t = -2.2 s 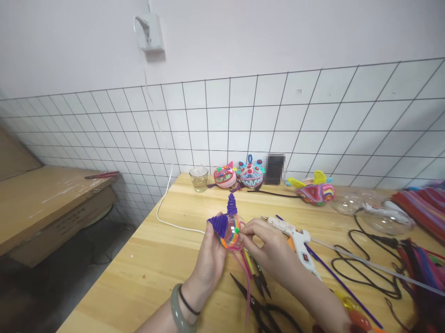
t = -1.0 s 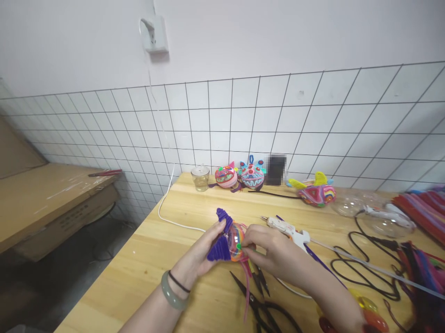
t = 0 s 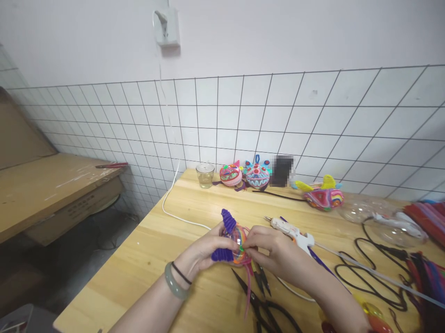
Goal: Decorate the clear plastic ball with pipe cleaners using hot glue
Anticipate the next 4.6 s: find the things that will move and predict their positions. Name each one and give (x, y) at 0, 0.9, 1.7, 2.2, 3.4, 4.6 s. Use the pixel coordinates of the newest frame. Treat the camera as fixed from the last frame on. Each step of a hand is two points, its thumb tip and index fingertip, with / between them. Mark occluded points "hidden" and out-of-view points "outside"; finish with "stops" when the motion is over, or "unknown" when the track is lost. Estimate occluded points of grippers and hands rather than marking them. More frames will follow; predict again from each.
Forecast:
clear plastic ball decorated with pipe cleaners and purple cones: (236, 244) (235, 237) (231, 226) (228, 221) (236, 229) (228, 224)
green pipe cleaner: (242, 248) (260, 243) (264, 240) (279, 241) stops
left hand: (241, 249)/(242, 231) (241, 240)/(242, 226) (241, 230)/(231, 215) (238, 228)/(226, 213) (230, 219)/(237, 215) (237, 231)/(227, 209)
right hand: (249, 247)/(241, 257) (249, 240)/(245, 245) (249, 231)/(243, 234) (248, 230)/(243, 231) (252, 230)/(243, 227) (258, 236)/(252, 236)

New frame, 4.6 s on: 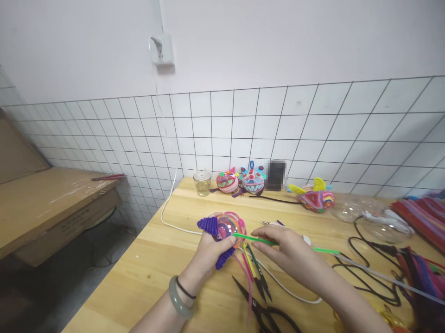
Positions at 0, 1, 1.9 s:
clear plastic ball decorated with pipe cleaners and purple cones: (226, 230) (226, 228) (214, 220)
green pipe cleaner: (277, 243) (270, 197) (217, 173)
white hot glue gun: (286, 232) (286, 232) (293, 240)
left hand: (235, 237)/(225, 216) (217, 222)/(227, 219) (205, 218)/(220, 214)
right hand: (256, 241)/(250, 241) (309, 197)/(311, 216) (292, 249)/(300, 258)

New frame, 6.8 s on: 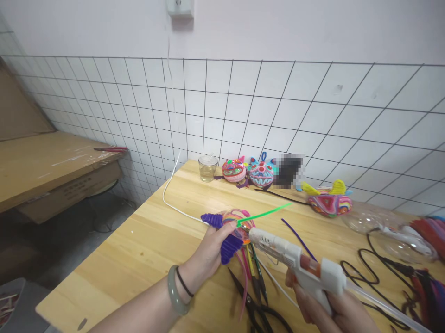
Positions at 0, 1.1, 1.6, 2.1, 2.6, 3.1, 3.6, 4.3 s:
clear plastic ball decorated with pipe cleaners and purple cones: (235, 229) (234, 226) (221, 213) (228, 219) (234, 226) (230, 222) (226, 220) (223, 217)
green pipe cleaner: (264, 214) (261, 211) (234, 191) (250, 199) (275, 225) (261, 237) (254, 237) (247, 238)
white hot glue gun: hidden hidden (294, 239) (296, 242) (299, 246) (301, 250) stops
left hand: (238, 221)/(243, 214) (234, 218)/(239, 211) (219, 205)/(220, 200) (227, 213)/(228, 206) (237, 223)/(237, 212) (233, 221)/(230, 211) (231, 219)/(226, 211) (227, 217)/(224, 212)

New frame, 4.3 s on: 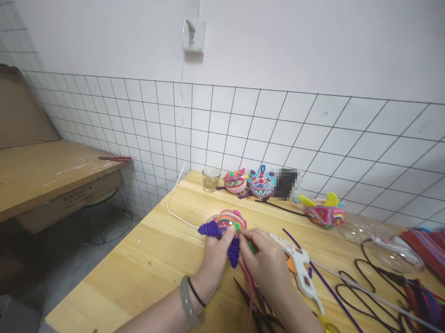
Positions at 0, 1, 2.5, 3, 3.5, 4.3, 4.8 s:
clear plastic ball decorated with pipe cleaners and purple cones: (229, 226) (231, 227) (239, 223) (245, 223) (235, 229) (233, 231) (232, 231)
green pipe cleaner: (253, 245) (237, 227) (251, 222) (258, 219) (265, 248) (281, 255) (282, 250)
left hand: (234, 226)/(230, 221) (234, 226)/(230, 224) (235, 231)/(229, 209) (223, 218)/(232, 215) (240, 223)/(227, 215) (238, 224)/(226, 219) (236, 223)/(225, 219)
right hand: (243, 236)/(237, 237) (240, 240)/(235, 240) (255, 228)/(251, 230) (262, 224)/(257, 227) (248, 233)/(241, 233) (245, 235)/(238, 237) (244, 234)/(239, 235)

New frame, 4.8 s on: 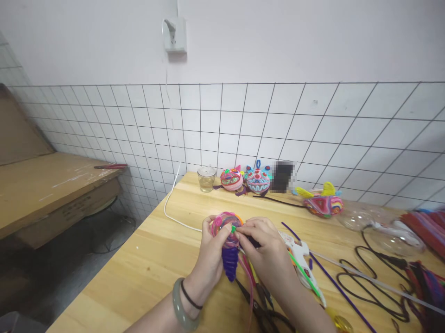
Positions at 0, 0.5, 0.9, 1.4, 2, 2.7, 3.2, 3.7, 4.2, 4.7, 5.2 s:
green pipe cleaner: (277, 245) (283, 237) (270, 231) (269, 229) (274, 229) (273, 228) (270, 231) (276, 232) stops

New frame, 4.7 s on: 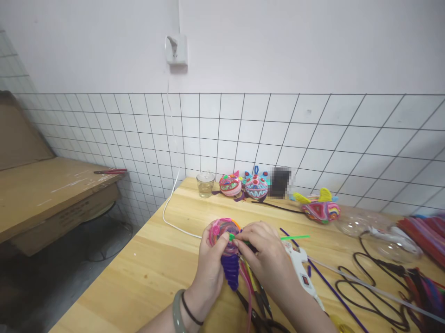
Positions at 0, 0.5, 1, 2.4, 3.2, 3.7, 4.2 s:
clear plastic ball decorated with pipe cleaners and purple cones: (225, 237) (226, 237) (230, 238) (231, 240) (235, 240) stops
green pipe cleaner: (271, 239) (274, 238) (273, 233) (270, 234) (271, 230) (271, 231) (271, 224)
left hand: (230, 231)/(222, 223) (231, 231)/(225, 223) (233, 232)/(229, 225) (233, 235)/(232, 225) (238, 236)/(237, 227) (239, 236)/(235, 229) (238, 236)/(232, 227)

